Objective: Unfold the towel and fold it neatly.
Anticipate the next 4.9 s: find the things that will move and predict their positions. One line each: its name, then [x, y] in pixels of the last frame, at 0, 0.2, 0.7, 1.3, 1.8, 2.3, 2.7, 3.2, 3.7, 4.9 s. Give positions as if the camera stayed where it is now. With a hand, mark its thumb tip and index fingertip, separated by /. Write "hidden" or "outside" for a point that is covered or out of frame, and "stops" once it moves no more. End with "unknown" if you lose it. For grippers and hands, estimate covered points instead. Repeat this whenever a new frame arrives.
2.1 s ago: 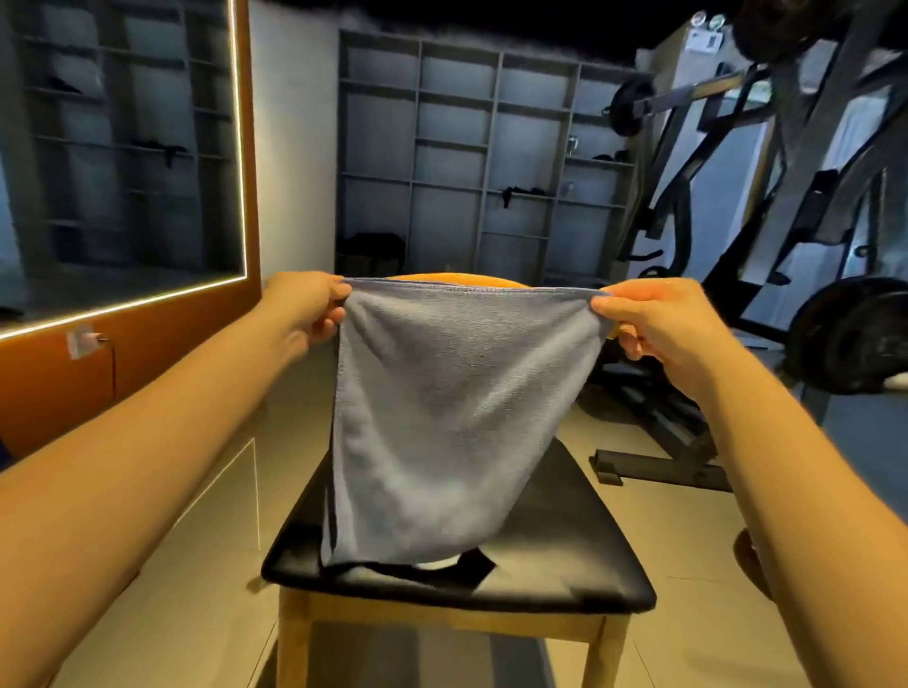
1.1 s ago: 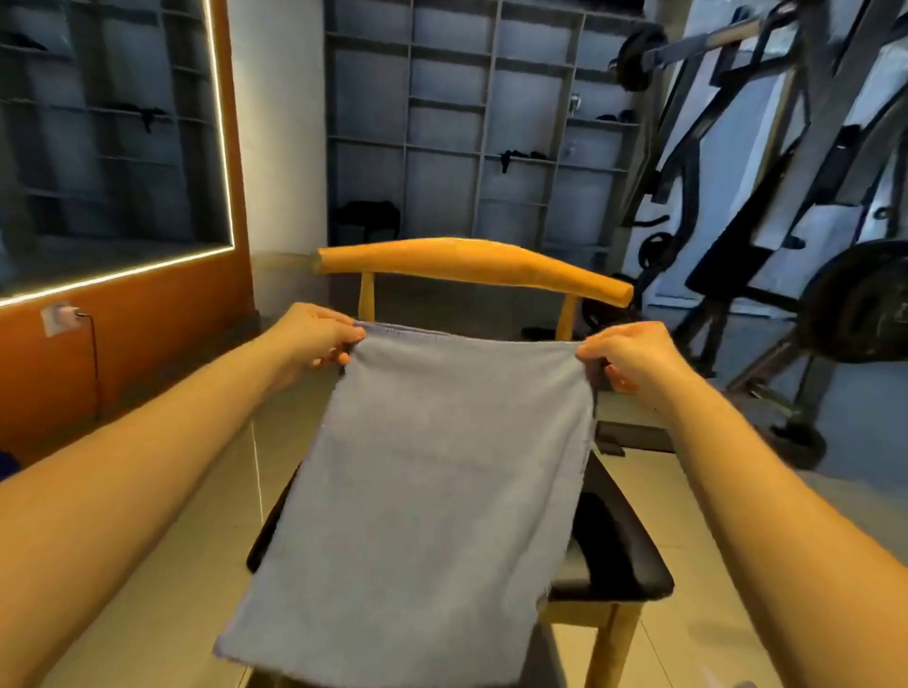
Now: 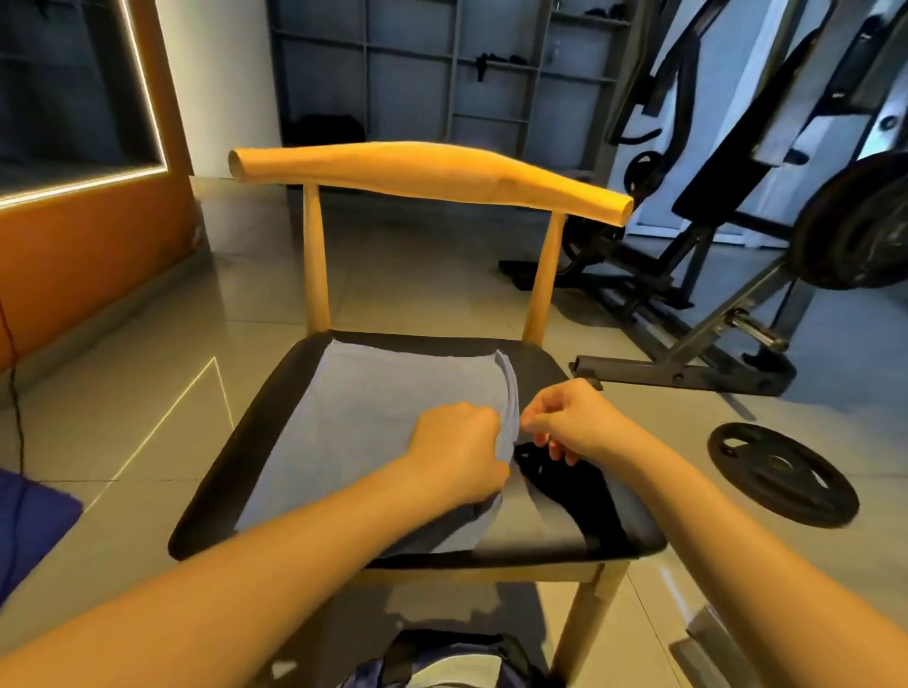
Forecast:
blue-grey towel: [386, 426] [379, 422] [412, 462] [421, 462] [421, 458] [415, 462] [413, 461] [413, 468] [413, 485] [434, 451]
left hand: [510, 456]/[483, 447] [455, 423]/[447, 441] [439, 423]/[444, 428] [438, 420]/[438, 420] [375, 476]/[360, 431] [296, 457]/[269, 484] [267, 465]/[252, 499] [282, 523]/[260, 543] [268, 554]/[268, 574] [283, 370]/[294, 367]
right hand: [529, 422]/[528, 433] [509, 441]/[501, 440] [498, 470]/[504, 483] [518, 495]/[533, 510] [552, 533]/[571, 554] [550, 531]/[559, 560] [555, 536]/[562, 553] [564, 546]/[569, 542] [579, 550]/[564, 551] [603, 404]/[595, 405]

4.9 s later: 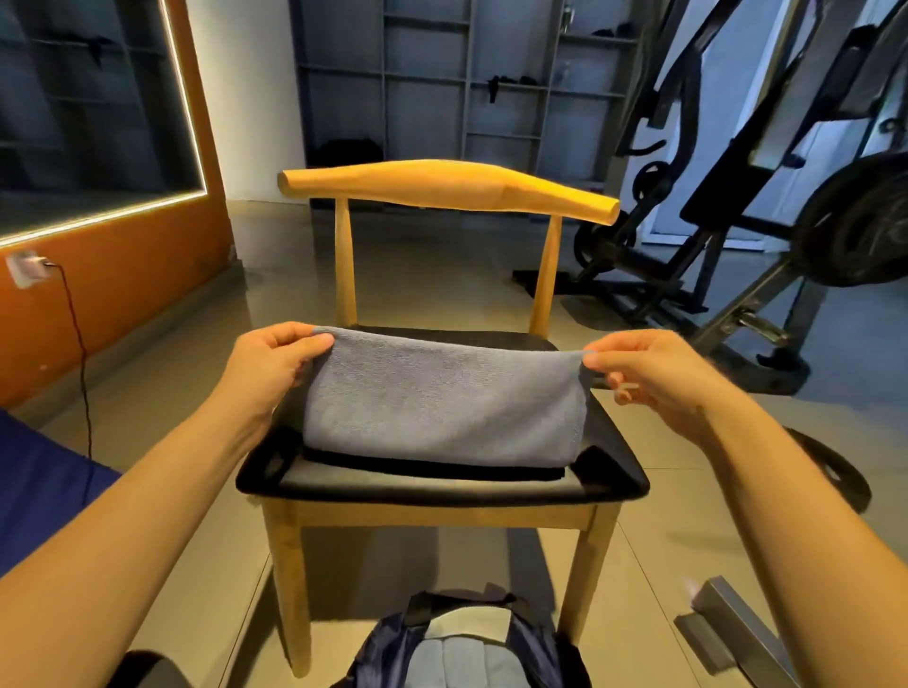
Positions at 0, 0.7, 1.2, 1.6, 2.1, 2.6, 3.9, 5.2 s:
blue-grey towel: [445, 401] [440, 417] [442, 412] [450, 408] [446, 402] [452, 410] [473, 391] [479, 405]
left hand: [327, 338]/[335, 337] [354, 361]/[348, 373] [361, 363]/[338, 376] [405, 413]/[392, 382] [458, 427]/[464, 417] [376, 416]/[341, 420] [476, 460]/[468, 442] [424, 419]/[428, 425]
right hand: [583, 362]/[578, 364] [535, 378]/[539, 385] [535, 382]/[542, 389] [525, 402]/[543, 407] [529, 379]/[544, 384] [498, 382]/[520, 393] [538, 414]/[541, 406] [531, 432]/[552, 451]

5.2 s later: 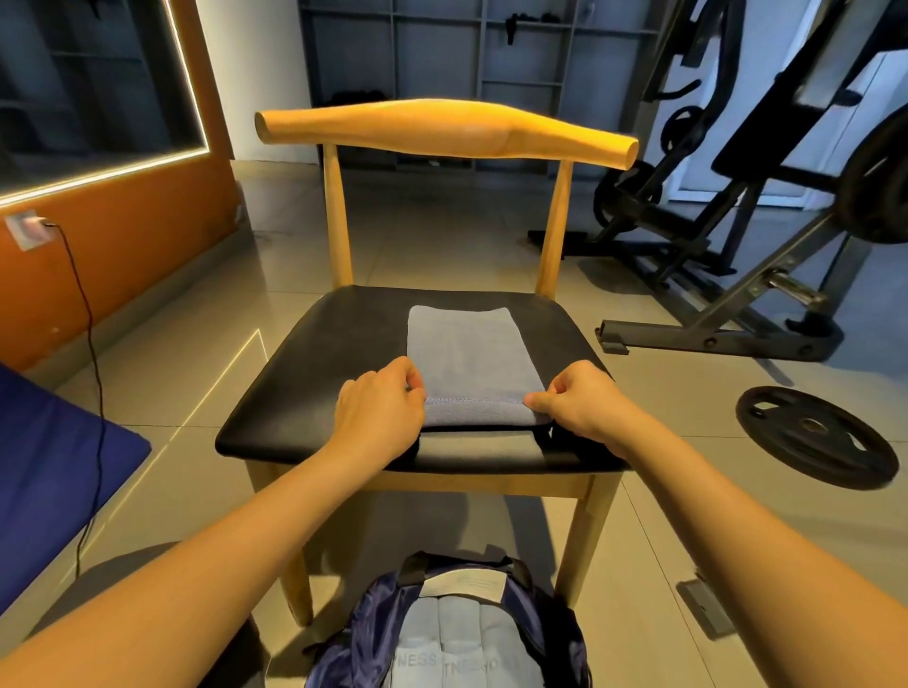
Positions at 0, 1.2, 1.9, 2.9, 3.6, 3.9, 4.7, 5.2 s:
blue-grey towel: [471, 369] [461, 376] [469, 377] [475, 380] [482, 379] [484, 371] [488, 355] [491, 356]
left hand: [412, 383]/[416, 389] [408, 395]/[386, 431] [418, 390]/[413, 416] [427, 371]/[431, 382] [439, 368]/[441, 366] [450, 344]/[436, 344] [467, 332]/[436, 347] [473, 332]/[453, 340]
right hand: [526, 398]/[548, 419] [517, 393]/[533, 394] [521, 401]/[535, 411] [520, 392]/[552, 409] [518, 393]/[550, 404] [521, 361]/[530, 358] [534, 337]/[531, 352] [546, 340]/[537, 355]

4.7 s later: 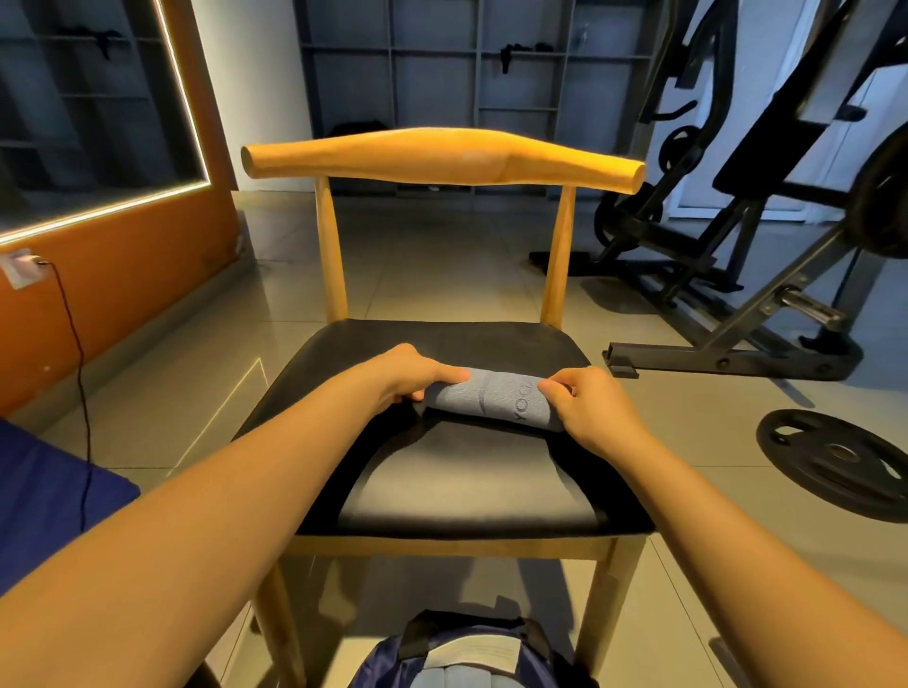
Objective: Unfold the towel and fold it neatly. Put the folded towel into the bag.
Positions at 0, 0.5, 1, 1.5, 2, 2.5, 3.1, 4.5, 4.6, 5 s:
blue-grey towel: [492, 397] [496, 398] [506, 445] [492, 545] outside outside outside outside outside outside
navy duffel bag: [468, 657] [468, 657] [468, 657] [468, 657] [468, 657] outside outside outside stops
left hand: [469, 372]/[436, 388] [475, 373]/[454, 382] [472, 383]/[461, 373] [480, 460]/[473, 461] [494, 615]/[494, 629] outside outside outside outside outside
right hand: [543, 377]/[540, 393] [555, 379]/[546, 395] [566, 343]/[541, 365] [468, 541]/[467, 496] outside/[492, 679] outside outside outside outside outside

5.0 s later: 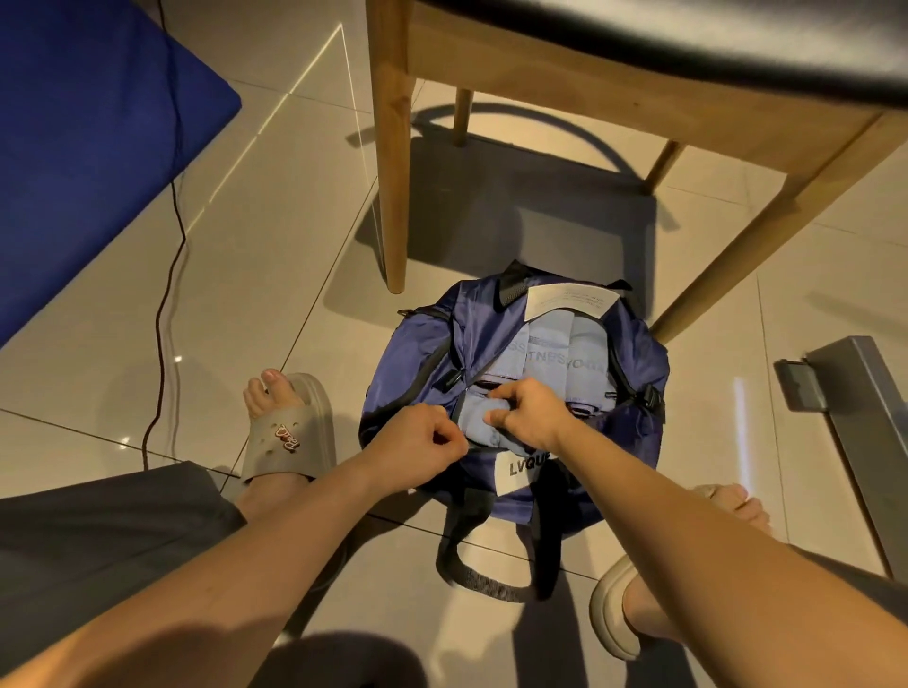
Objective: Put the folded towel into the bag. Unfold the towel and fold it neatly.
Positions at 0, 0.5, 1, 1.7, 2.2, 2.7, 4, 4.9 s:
blue-grey towel: [494, 423] [498, 426] [496, 421] [495, 416] [496, 421] [528, 412] hidden hidden
navy duffel bag: [516, 394] [516, 395] [515, 395] [514, 398] [512, 398] [505, 395] [554, 359] [554, 359]
left hand: [463, 441]/[464, 455] [476, 447]/[476, 460] [475, 440]/[469, 456] [489, 442]/[490, 454] [481, 436]/[478, 447] [492, 431]/[501, 397] outside outside
right hand: [485, 416]/[486, 396] [504, 424]/[492, 406] [508, 427]/[516, 413] [496, 421]/[496, 405] [524, 423]/[516, 436] [552, 444]/[563, 449] outside outside

